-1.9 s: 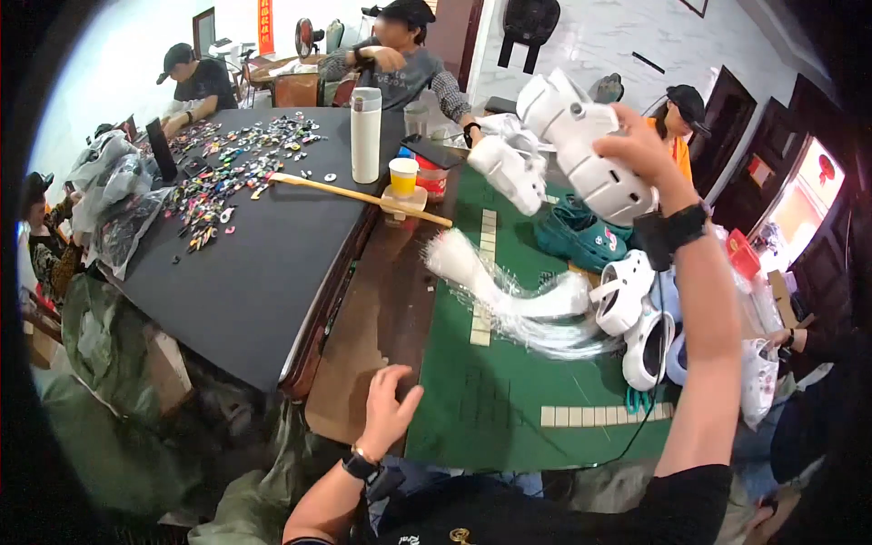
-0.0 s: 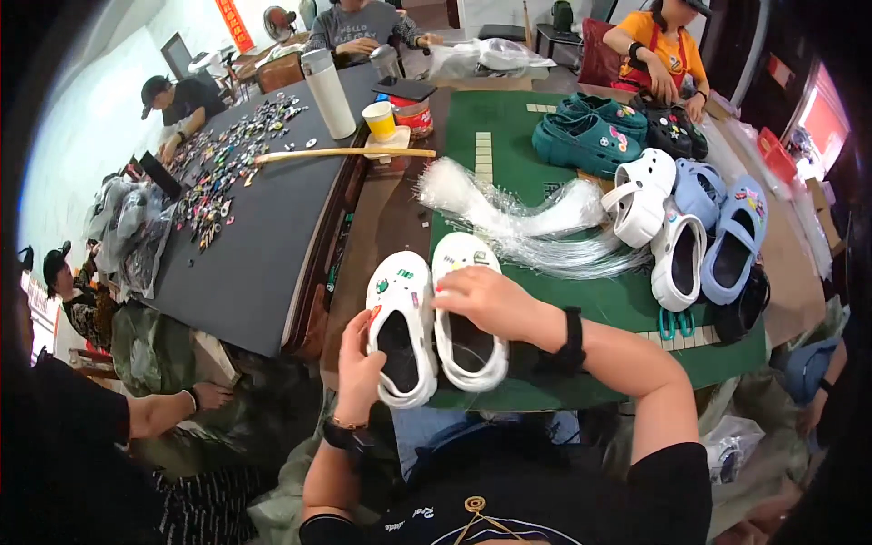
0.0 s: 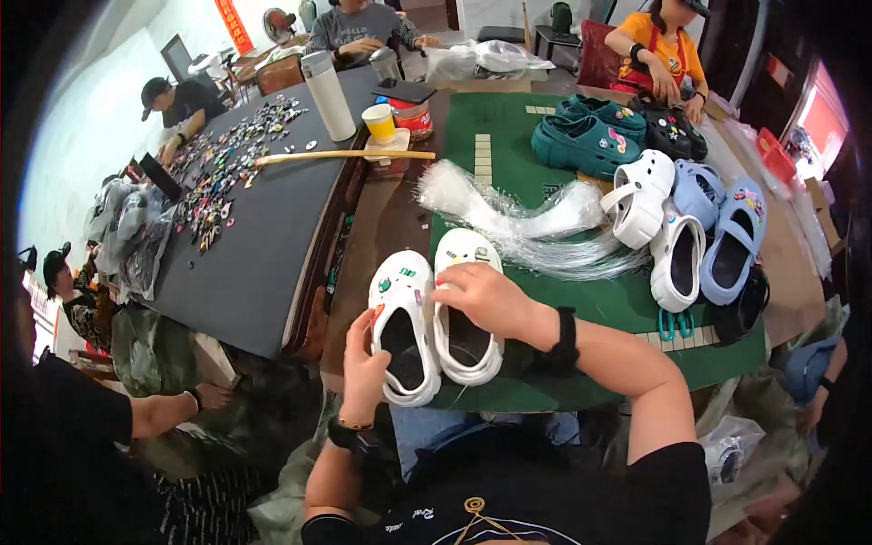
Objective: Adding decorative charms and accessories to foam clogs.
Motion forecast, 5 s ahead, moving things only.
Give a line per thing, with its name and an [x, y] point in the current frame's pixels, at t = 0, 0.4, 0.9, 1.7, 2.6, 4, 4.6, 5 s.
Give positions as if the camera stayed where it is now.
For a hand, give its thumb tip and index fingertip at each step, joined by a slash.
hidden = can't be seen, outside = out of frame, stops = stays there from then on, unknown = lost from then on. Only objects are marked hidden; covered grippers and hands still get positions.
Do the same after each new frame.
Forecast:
white clog with green and red charms: [405, 327] [414, 322] [424, 313] [414, 297] [413, 315] [413, 315] [419, 321] [429, 329]
white clog with pink and red charms: [467, 307] [481, 290] stops
thin clear plastic tie string: hidden hidden hidden [563, 251] [550, 291] [434, 328] [442, 331] [479, 317]
left hand: [382, 356]/[373, 311] [399, 349]/[385, 306] [438, 376]/[430, 354] [475, 353]/[480, 336] [472, 314]/[464, 283] [401, 301]/[409, 295] [401, 313]/[409, 308] [390, 306]/[388, 307]
right hand: [456, 313]/[439, 305] [531, 246]/[529, 230] [556, 242]/[555, 241] [569, 239]/[567, 241] [563, 289]/[562, 290] [490, 335]/[484, 334] [489, 333]/[484, 334] [602, 294]/[592, 296]

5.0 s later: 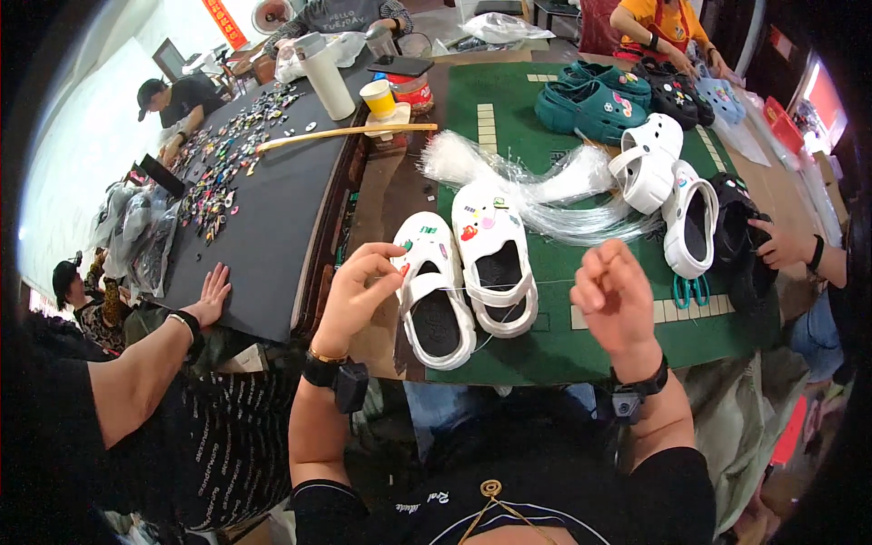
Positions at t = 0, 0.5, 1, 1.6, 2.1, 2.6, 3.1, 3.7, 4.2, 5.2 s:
thin clear plastic tie string: [490, 286] [500, 331] [515, 292] [515, 276] [484, 237] [481, 229] [490, 226] [480, 230] [483, 231] [479, 238]
left hand: [398, 279]/[397, 280] [425, 255]/[429, 254] [493, 258]/[489, 256] [490, 264]/[486, 262] [472, 232]/[472, 233] [466, 234]/[467, 235] [464, 237]/[467, 238] [466, 241]/[467, 240] [469, 243]/[471, 243] [473, 248]/[473, 242]
right hand: [617, 258]/[607, 260] [559, 349]/[558, 354] [534, 316]/[538, 325] [534, 294]/[536, 295] [495, 248]/[490, 247] [502, 232]/[492, 234] [513, 224]/[502, 214] [504, 229]/[495, 230] [499, 228]/[481, 234] [487, 233]/[478, 248]

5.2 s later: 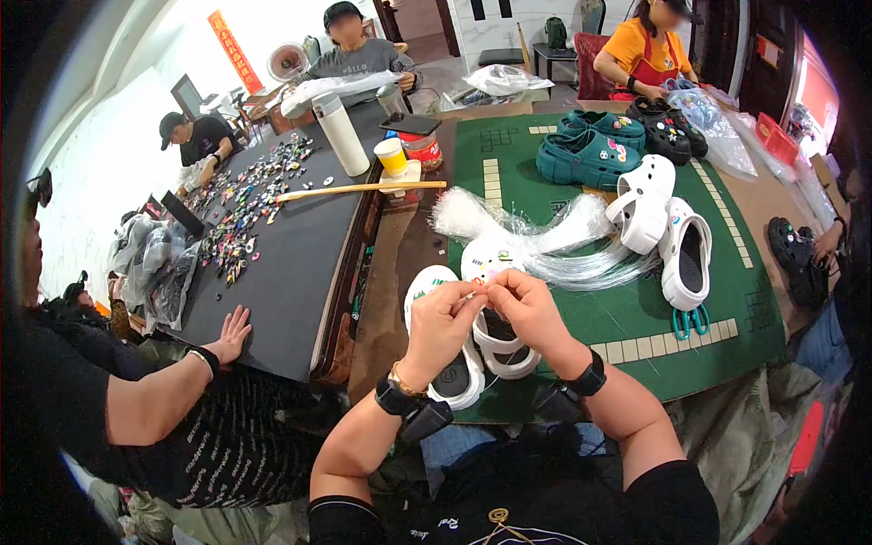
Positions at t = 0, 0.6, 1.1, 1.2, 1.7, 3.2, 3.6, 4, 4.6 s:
thin clear plastic tie string: [485, 287] [487, 279] [488, 281] [488, 281] [489, 281] [506, 283] [508, 285] [478, 283] [482, 287]
left hand: [480, 297]/[479, 291] [471, 289]/[469, 291] [472, 291]/[468, 293] [473, 292]/[469, 293] [474, 292]/[470, 294] [496, 296]/[490, 296] [498, 296]/[492, 294] [471, 293]/[473, 285] [474, 293]/[473, 290]
right hand: [492, 283]/[484, 297] [504, 274]/[493, 275] [504, 281]/[495, 282] [505, 280]/[498, 280] [505, 281]/[498, 282] [514, 282]/[511, 284] [522, 283]/[516, 279] [489, 280]/[483, 284] [486, 297]/[479, 291]

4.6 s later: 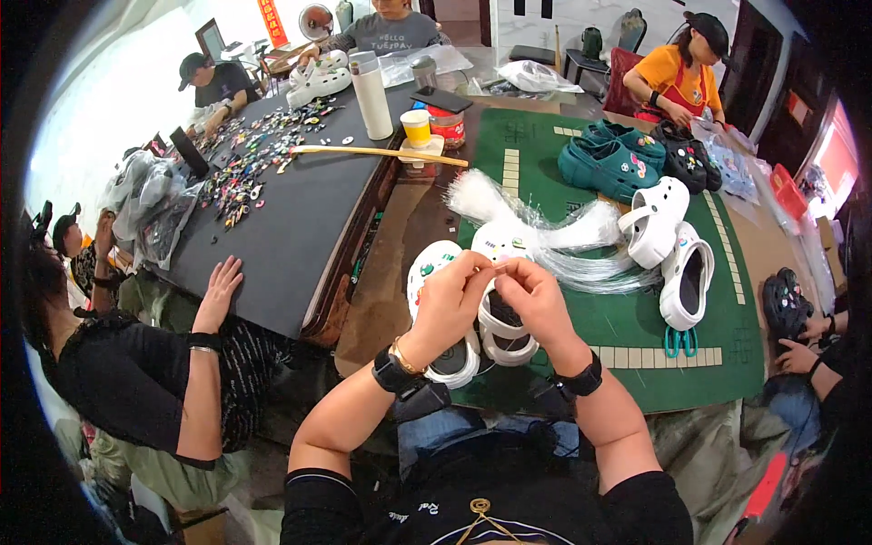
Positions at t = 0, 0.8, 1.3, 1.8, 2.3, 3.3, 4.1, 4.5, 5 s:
thin clear plastic tie string: [495, 268] [506, 262] [504, 263] [495, 268] [481, 281] [488, 287] [488, 286] [483, 291] [500, 267]
left hand: [487, 272]/[486, 270] [486, 271]/[486, 269] [486, 271]/[484, 269] [485, 271]/[484, 270] [498, 275]/[493, 273] [516, 285]/[507, 283] [511, 281]/[503, 279] [506, 290]/[500, 284] [474, 292]/[475, 279]
right hand: [497, 279]/[490, 272] [508, 270]/[502, 262] [506, 272]/[502, 261] [499, 276]/[496, 269] [505, 276]/[502, 278] [527, 273]/[525, 266] [521, 275]/[525, 278] [512, 280]/[520, 285] [536, 264]/[537, 266]

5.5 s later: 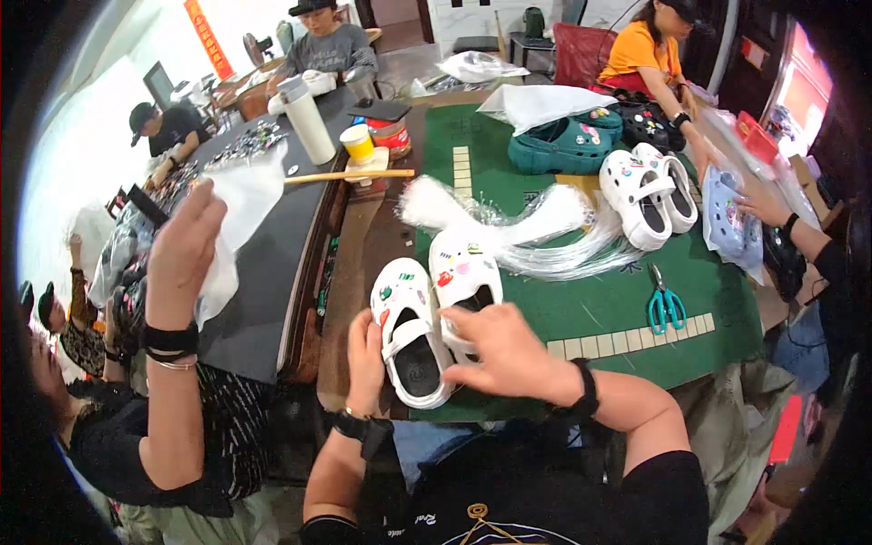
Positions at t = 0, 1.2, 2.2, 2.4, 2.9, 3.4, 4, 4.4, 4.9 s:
stack of translucent plastic bags: hidden hidden [71, 298] [71, 298] [71, 298] [369, 62] [732, 135] [811, 214] [767, 289]
left hand: [368, 323]/[367, 310] [376, 344]/[375, 330] [388, 335]/[382, 319] [378, 333]/[367, 318] [187, 364]/[135, 355] [266, 40]/[251, 16] [666, 230]/[689, 128] [712, 281]/[767, 235] [557, 301]/[595, 251]
right hand: [449, 375]/[444, 312] [542, 147]/[532, 132] [490, 153]/[488, 136] [415, 193]/[408, 162] [309, 113]/[318, 89] [407, 21]/[356, 36] [706, 144]/[692, 116] [742, 283]/[736, 259] [707, 354]/[710, 339]

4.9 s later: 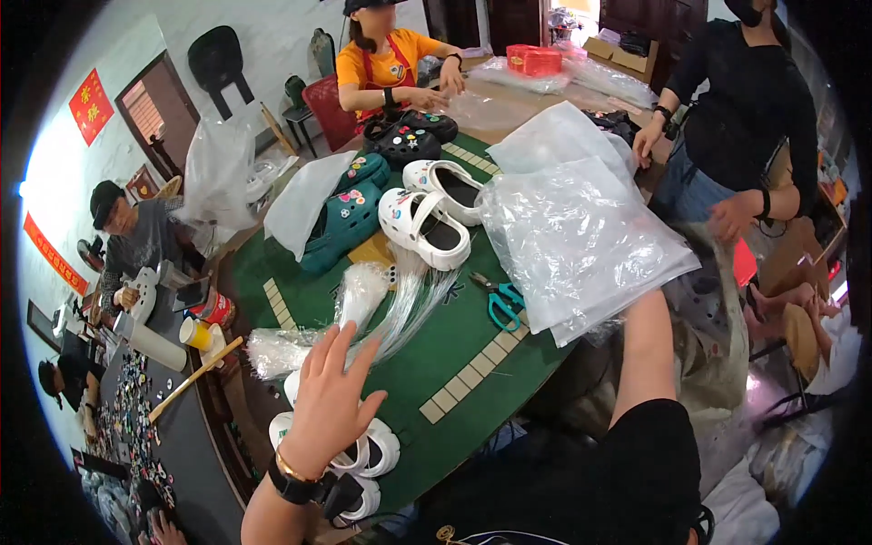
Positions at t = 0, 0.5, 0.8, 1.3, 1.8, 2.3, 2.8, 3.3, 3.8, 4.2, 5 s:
white clog with green and red charms: [334, 480] [317, 470] [318, 472] [333, 465] [333, 468] [332, 470] [330, 463] [322, 467] [325, 311] [388, 130] [404, 169]
white clog with pink and red charms: [365, 439] [365, 439] [365, 439] [365, 439] [365, 439] [365, 439] [365, 439] [332, 414] [302, 238] [402, 89] [446, 154]
stack of translucent plastic bags: [579, 232] [556, 230] [486, 222] stops
loose translucent plastic bag: [305, 200] [305, 200] [305, 200] [275, 224] [406, 85] [533, 146] [449, 155] [449, 155] [449, 155] hidden hidden
left hand: [376, 399]/[371, 346] [325, 487]/[298, 453] [291, 489]/[277, 471] [324, 499]/[314, 489] [319, 497]/[314, 488] [315, 504]/[311, 494] [306, 500]/[296, 484] [305, 499]/[301, 477] [308, 502]/[301, 488] [330, 494]/[319, 485] [345, 485]/[329, 481]
right hand: [579, 301]/[574, 285] [623, 321]/[620, 304] [546, 372]/[558, 371] [315, 221]/[291, 207] [487, 94]/[484, 87] [545, 170]/[547, 172] [394, 287]/[373, 262] [354, 487]/[324, 472] [324, 242]/[305, 227] [419, 98]/[407, 91] [320, 260]/[315, 236]

